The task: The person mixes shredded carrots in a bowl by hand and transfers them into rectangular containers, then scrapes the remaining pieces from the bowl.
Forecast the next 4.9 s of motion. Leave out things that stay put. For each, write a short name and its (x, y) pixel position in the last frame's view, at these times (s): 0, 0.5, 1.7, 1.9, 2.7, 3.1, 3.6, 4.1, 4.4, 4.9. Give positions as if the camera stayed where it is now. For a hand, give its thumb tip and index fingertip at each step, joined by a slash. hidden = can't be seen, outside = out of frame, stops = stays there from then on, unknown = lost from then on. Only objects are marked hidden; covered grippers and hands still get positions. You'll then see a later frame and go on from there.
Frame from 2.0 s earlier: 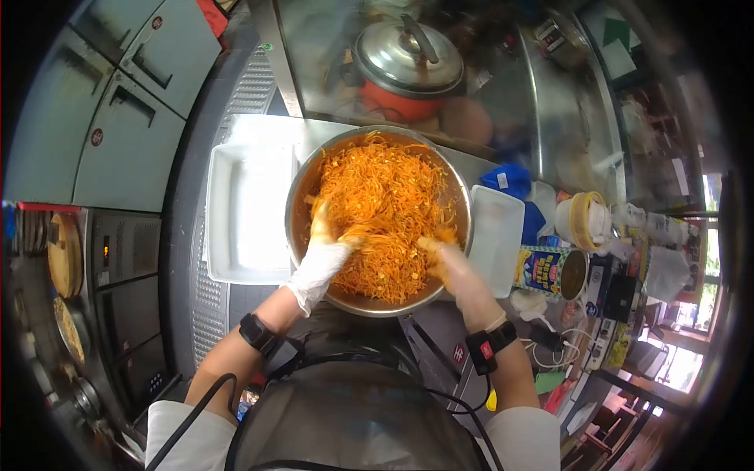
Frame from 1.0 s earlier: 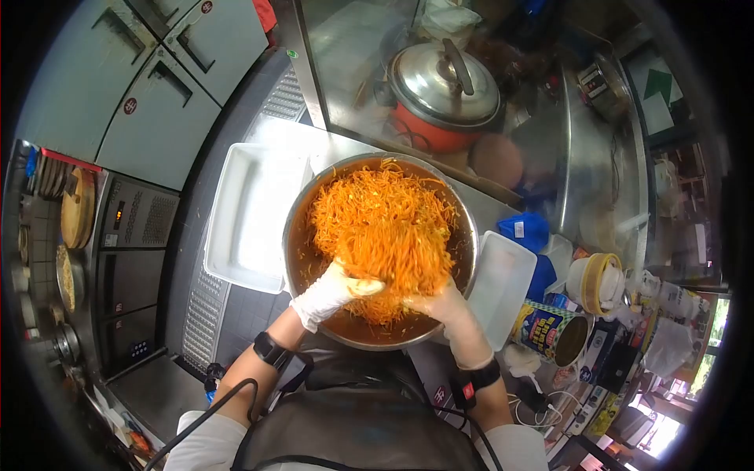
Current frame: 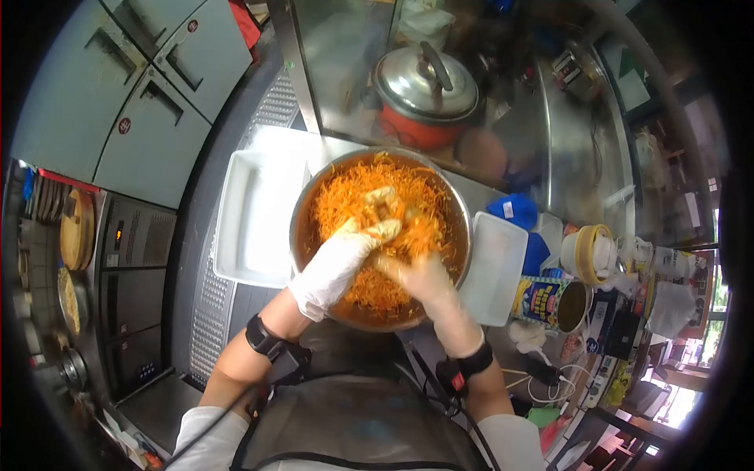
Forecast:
left hand: (389, 228)/(390, 197) (337, 242)/(335, 227) (370, 251)/(363, 234) (380, 250)/(370, 224) (367, 245)/(374, 225) (372, 253)/(383, 252) (370, 226)/(382, 221) (375, 232)/(384, 219) (377, 231)/(381, 207) (390, 242)/(395, 221)
right hand: (377, 257)/(390, 213) (414, 227)/(418, 203) (385, 276)/(393, 243) (396, 268)/(412, 228) (414, 261)/(420, 234) (408, 256)/(390, 248) (367, 284)/(389, 242) (419, 251)/(422, 220) (412, 246)/(420, 217) (415, 242)/(421, 216)

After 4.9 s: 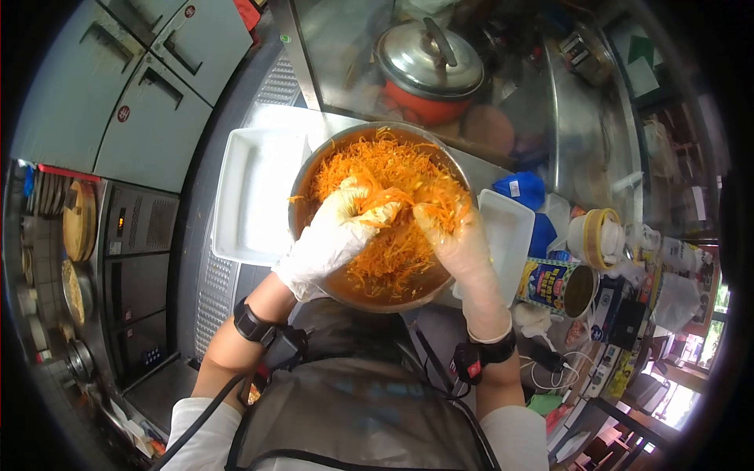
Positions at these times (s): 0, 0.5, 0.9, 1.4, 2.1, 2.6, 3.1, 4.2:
left hand: (390, 215)/(395, 194) (391, 201)/(393, 170) (364, 248)/(359, 239) (357, 238)/(367, 231) (397, 231)/(401, 200) (389, 203)/(392, 188) (380, 206)/(387, 176) (366, 208)/(360, 171)
right hand: (417, 217)/(423, 190) (384, 234)/(389, 186) (402, 237)/(405, 234) (399, 240)/(395, 226) (407, 227)/(424, 192) (422, 208)/(430, 173) (419, 214)/(427, 169) (402, 216)/(404, 184)

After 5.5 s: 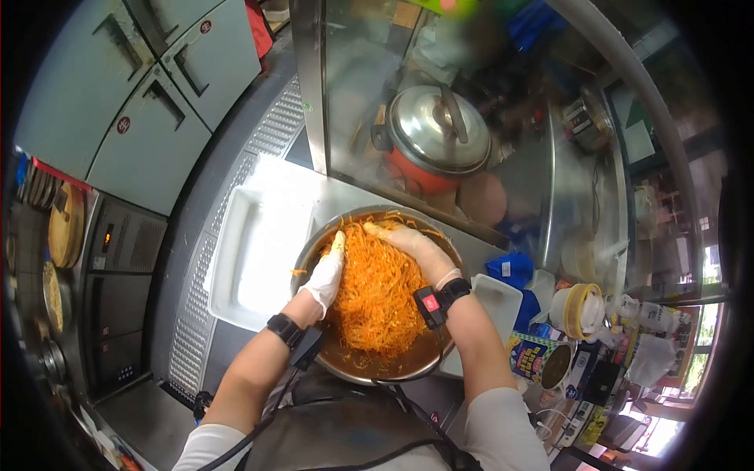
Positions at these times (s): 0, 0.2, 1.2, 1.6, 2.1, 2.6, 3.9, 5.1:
pile of shredded carrots: (377, 288) (383, 295) (359, 306) (345, 302) (354, 296) (350, 287) (404, 303) (404, 307)
left hand: (340, 235)/(345, 233) (364, 235)/(370, 237) (361, 315)/(352, 279) (362, 315)/(351, 286) (360, 314)/(352, 279) (361, 311)/(356, 283) (389, 238)/(391, 242) (379, 275)/(382, 258)
right hand: (366, 233)/(367, 224) (374, 252)/(374, 240) (324, 264)/(335, 260) (361, 270)/(364, 263) (320, 274)/(337, 271) (396, 243)/(406, 253) (414, 250)/(395, 250) (411, 267)/(406, 250)

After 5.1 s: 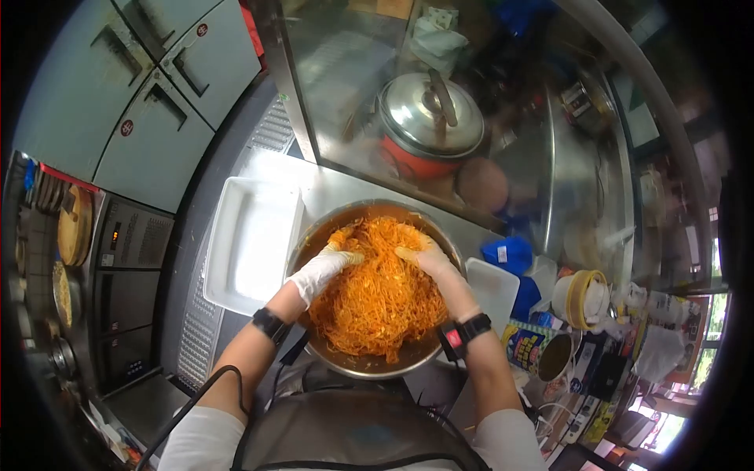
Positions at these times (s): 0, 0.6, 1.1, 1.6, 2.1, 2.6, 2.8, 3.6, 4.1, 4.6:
pile of shredded carrots: (377, 286) (376, 286) (380, 299) (379, 314) (370, 296) (332, 273) stops
large clump of shredded carrots: hidden hidden hidden hidden hidden (367, 273) (312, 268) (245, 236) (256, 232) (257, 238)
left hand: (362, 258)/(366, 242) (371, 315)/(374, 287) (372, 286)/(370, 268) (378, 305)/(356, 258) (365, 279)/(364, 256) (344, 292)/(354, 264) (275, 287)/(297, 239) (230, 240)/(241, 228) (241, 243)/(249, 230) (243, 251)/(252, 237)
right hand: (398, 251)/(393, 234) (393, 313)/(408, 280) (393, 281)/(400, 252) (407, 301)/(402, 267) (384, 290)/(385, 256) (375, 303)/(393, 267) (323, 306)/(350, 261) (234, 281)/(239, 269) (250, 272)/(254, 250) (253, 276)/(256, 258)

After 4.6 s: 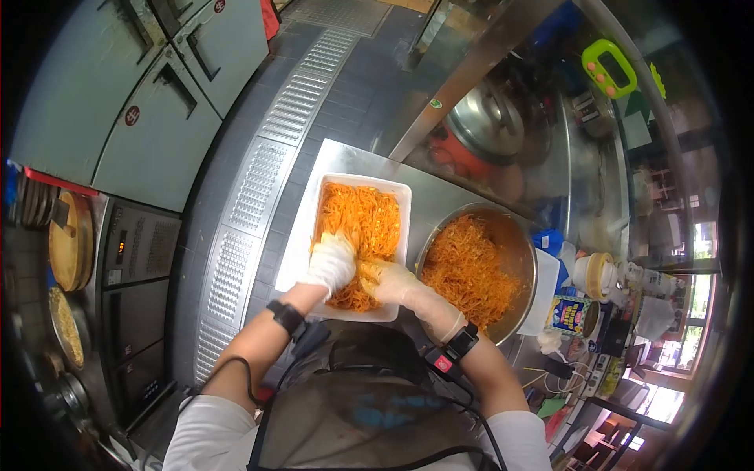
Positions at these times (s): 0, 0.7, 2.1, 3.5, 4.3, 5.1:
pile of shredded carrots: (467, 272) (475, 278) (480, 276) (502, 269) (498, 272) (474, 273)
small pinch of carrot strands: hidden hidden hidden (554, 328) (574, 322) hidden
left hand: (347, 257)/(350, 241) (456, 298)/(459, 273) (467, 272)/(462, 269) (500, 292)/(491, 271) (496, 292)/(488, 272) (457, 280)/(452, 271)
right hand: (365, 283)/(358, 263) (499, 298)/(497, 284) (509, 270)/(496, 256) (554, 360)/(546, 345) (583, 336)/(563, 322) (499, 266)/(485, 262)

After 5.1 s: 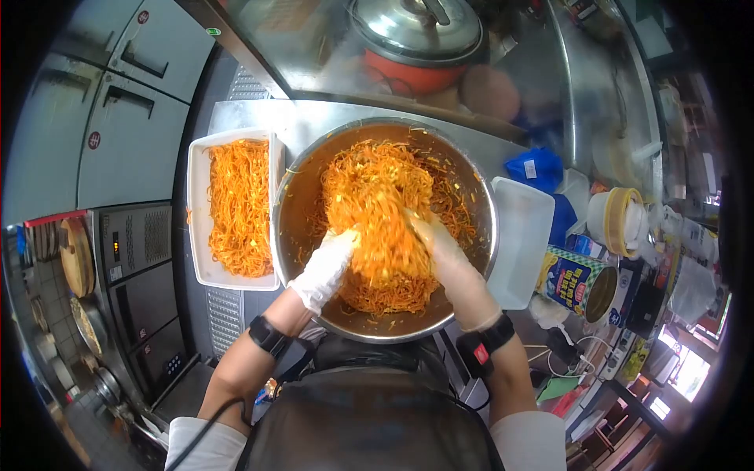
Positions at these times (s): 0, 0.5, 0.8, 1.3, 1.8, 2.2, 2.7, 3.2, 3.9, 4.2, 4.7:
left hand: (353, 236)/(357, 223) (386, 259)/(385, 221) (351, 246)/(346, 227) (380, 252)/(380, 226) (370, 246)/(380, 245) (378, 249)/(383, 227) (365, 261)/(364, 251) (375, 260)/(379, 240) (361, 235)/(359, 206) (360, 229)/(337, 184) (373, 246)/(371, 208)
right hand: (404, 214)/(404, 207) (408, 240)/(411, 196) (440, 237)/(455, 202) (403, 254)/(413, 228) (402, 247)/(399, 239) (395, 281)/(405, 233) (419, 253)/(432, 231) (405, 271)/(416, 233) (408, 247)/(409, 214) (421, 221)/(443, 165) (391, 219)/(399, 190)

